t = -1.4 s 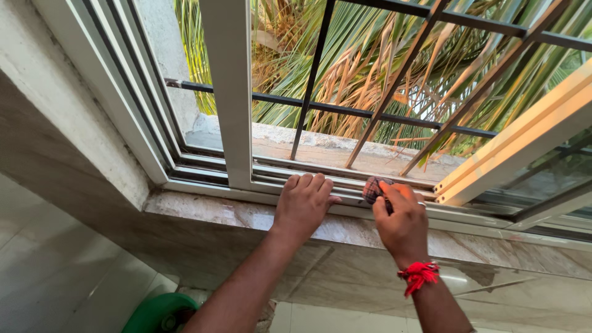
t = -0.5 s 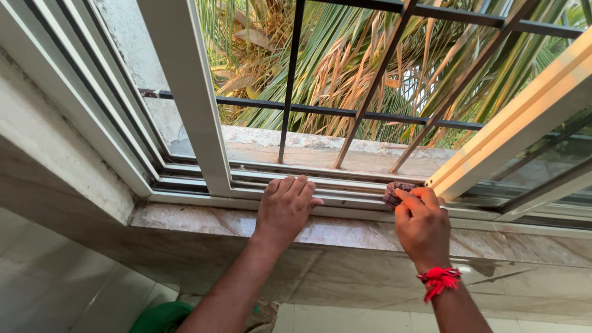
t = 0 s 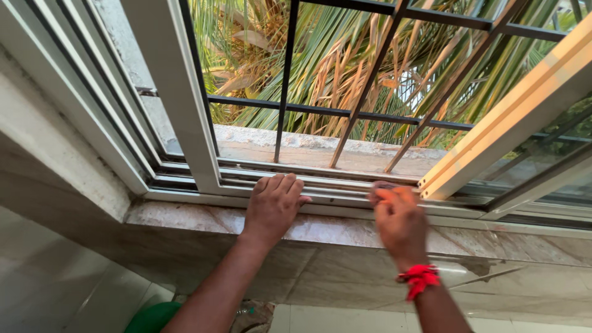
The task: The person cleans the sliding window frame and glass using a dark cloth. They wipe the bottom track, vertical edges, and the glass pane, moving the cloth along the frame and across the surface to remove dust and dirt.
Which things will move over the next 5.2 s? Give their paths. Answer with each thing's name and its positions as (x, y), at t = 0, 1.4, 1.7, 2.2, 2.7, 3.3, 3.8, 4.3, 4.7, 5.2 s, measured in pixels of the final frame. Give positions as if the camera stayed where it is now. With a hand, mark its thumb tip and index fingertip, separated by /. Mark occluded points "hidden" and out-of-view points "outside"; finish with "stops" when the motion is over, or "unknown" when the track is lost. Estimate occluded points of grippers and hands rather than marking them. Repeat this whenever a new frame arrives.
dark cloth: (380, 192) (288, 181) (236, 173) (276, 183) (315, 194) (332, 202) (355, 204) (326, 195) (339, 198) (352, 192)
white-framed sliding window sash: (370, 107) (360, 99) (360, 96) (387, 100) stops
left hand: (310, 199)/(299, 184) (221, 176)/(203, 157) (223, 174)/(206, 156) (301, 181)/(276, 164) (327, 191)/(299, 176) (336, 191)/(320, 184) (360, 186)/(346, 177) (316, 171)/(310, 177) (337, 186)/(322, 190) (330, 193)/(309, 190)
right hand: (383, 200)/(379, 192) (288, 192)/(289, 179) (234, 184)/(235, 171) (364, 176)/(367, 173) (388, 195)/(389, 195) (363, 194)/(364, 194) (358, 195)/(365, 194) (336, 204)/(331, 177) (334, 214)/(340, 180) (354, 208)/(358, 183)

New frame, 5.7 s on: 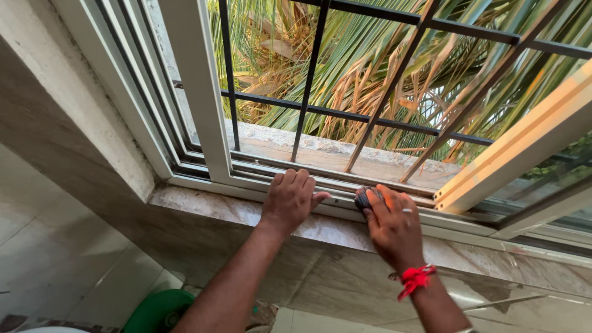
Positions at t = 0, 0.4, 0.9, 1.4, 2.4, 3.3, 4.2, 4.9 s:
dark cloth: (364, 199) (386, 202) (397, 200) (409, 202) (441, 201) (484, 170) (481, 234) (444, 228)
white-framed sliding window sash: (379, 113) (366, 106) (353, 104) (339, 106) (383, 76) stops
left hand: (329, 194)/(308, 189) (334, 205)/(313, 194) (335, 197)/(325, 185) (324, 197)/(314, 185) (330, 195)/(319, 182) (414, 221)/(409, 209) (414, 210)/(411, 199) (408, 219)/(406, 206)
right hand: (367, 211)/(371, 192) (392, 216)/(392, 197) (407, 216)/(401, 200) (420, 218)/(412, 202) (448, 210)/(446, 201) (484, 191)/(481, 173) (489, 233)/(500, 227) (459, 225)/(470, 231)

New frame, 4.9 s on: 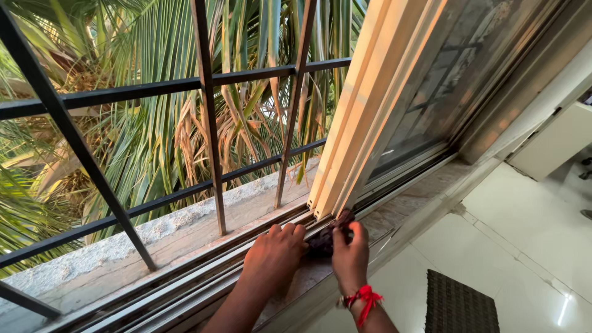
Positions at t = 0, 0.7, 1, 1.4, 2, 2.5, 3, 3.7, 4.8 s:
dark cloth: (330, 235) (342, 223) (318, 236) (343, 223) (346, 205) (347, 196) (354, 205) (377, 198) (396, 153)
left hand: (302, 255)/(293, 242) (305, 246)/(297, 240) (296, 241)/(297, 230) (298, 250)/(315, 221) (316, 232)/(311, 226) (319, 227)/(309, 221) (321, 235)/(319, 227) (339, 226)/(335, 218) (344, 229)/(334, 220)
right hand: (339, 226)/(348, 225) (353, 217)/(349, 215) (333, 228)/(334, 228) (354, 210)/(352, 210) (348, 202)/(357, 195) (344, 201)/(349, 197) (352, 212)/(354, 206) (379, 208)/(379, 201) (392, 165)/(399, 153)

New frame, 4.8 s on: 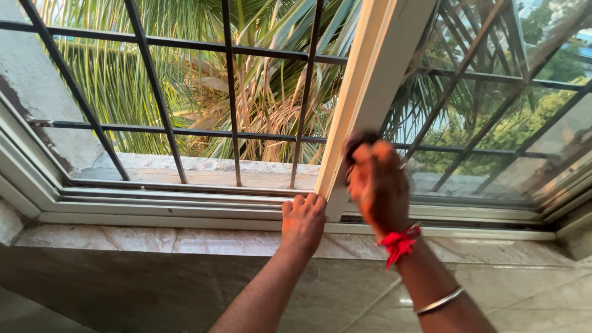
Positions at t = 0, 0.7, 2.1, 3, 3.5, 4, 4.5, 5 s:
dark cloth: (361, 151) (369, 123) (374, 96) (360, 135) (363, 118) (373, 78) (378, 49) (383, 41)
left hand: (328, 220)/(321, 208) (324, 217)/(320, 204) (332, 215)/(321, 206) (354, 170)/(338, 171) (357, 170)/(338, 167) (365, 122)/(349, 115) (369, 113)/(349, 107) (368, 113)/(352, 106)
right hand: (357, 162)/(360, 150) (358, 141)/(371, 129) (374, 117)/(375, 98) (365, 147)/(364, 132) (367, 135)/(366, 116) (378, 102)/(378, 77) (382, 76)/(384, 46) (384, 68)/(385, 42)

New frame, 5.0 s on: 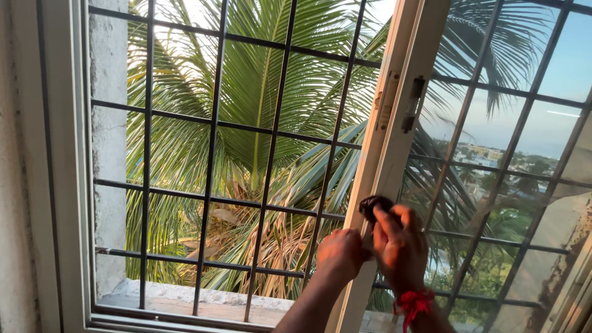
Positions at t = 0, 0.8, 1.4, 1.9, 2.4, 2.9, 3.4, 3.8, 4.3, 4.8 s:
dark cloth: (376, 208) (378, 186) (382, 195) (392, 173) (408, 85) (395, 107) (407, 109) (415, 110) (409, 146) (410, 104)
left hand: (370, 255)/(357, 249) (376, 229)/(361, 222) (376, 229)/(370, 221) (382, 226)/(370, 218) (383, 230)/(367, 219) (398, 172)/(379, 166) (404, 178)/(382, 170) stops
right hand: (378, 225)/(377, 209) (384, 203)/(382, 187) (385, 213)/(384, 194) (395, 187)/(396, 170) (409, 92)/(413, 78) (396, 117)/(399, 106) (414, 118)/(418, 103) (424, 117)/(423, 102) (418, 150)/(421, 133) (415, 119)/(419, 102)

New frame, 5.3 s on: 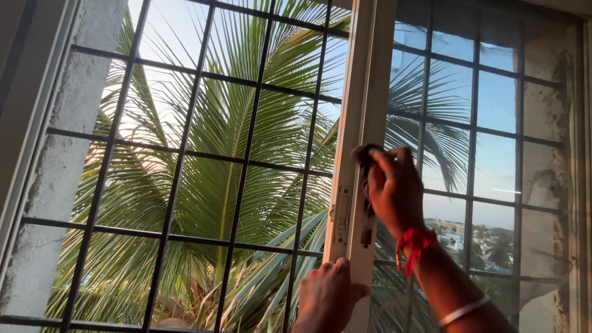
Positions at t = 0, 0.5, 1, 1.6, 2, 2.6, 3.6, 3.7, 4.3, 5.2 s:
dark cloth: (367, 162) (356, 157) (359, 152) (367, 147) (362, 139) (365, 121) (366, 89) (369, 85) (368, 43) (369, 49)
left hand: (370, 292)/(342, 279) (379, 214)/(347, 200) (378, 210)/(347, 197) (386, 196)/(348, 180) (377, 162)/(350, 164) (381, 182)/(347, 168) (381, 163)/(373, 130) (387, 146)/(376, 103) (377, 140)/(373, 105) (378, 140)/(376, 103)
right hand: (373, 168)/(372, 153) (366, 169)/(362, 152) (370, 164)/(367, 150) (378, 159)/(373, 138) (372, 154)/(369, 133) (377, 135)/(369, 115) (381, 102)/(375, 87) (384, 93)/(376, 79) (380, 54)/(374, 39) (387, 56)/(384, 39)

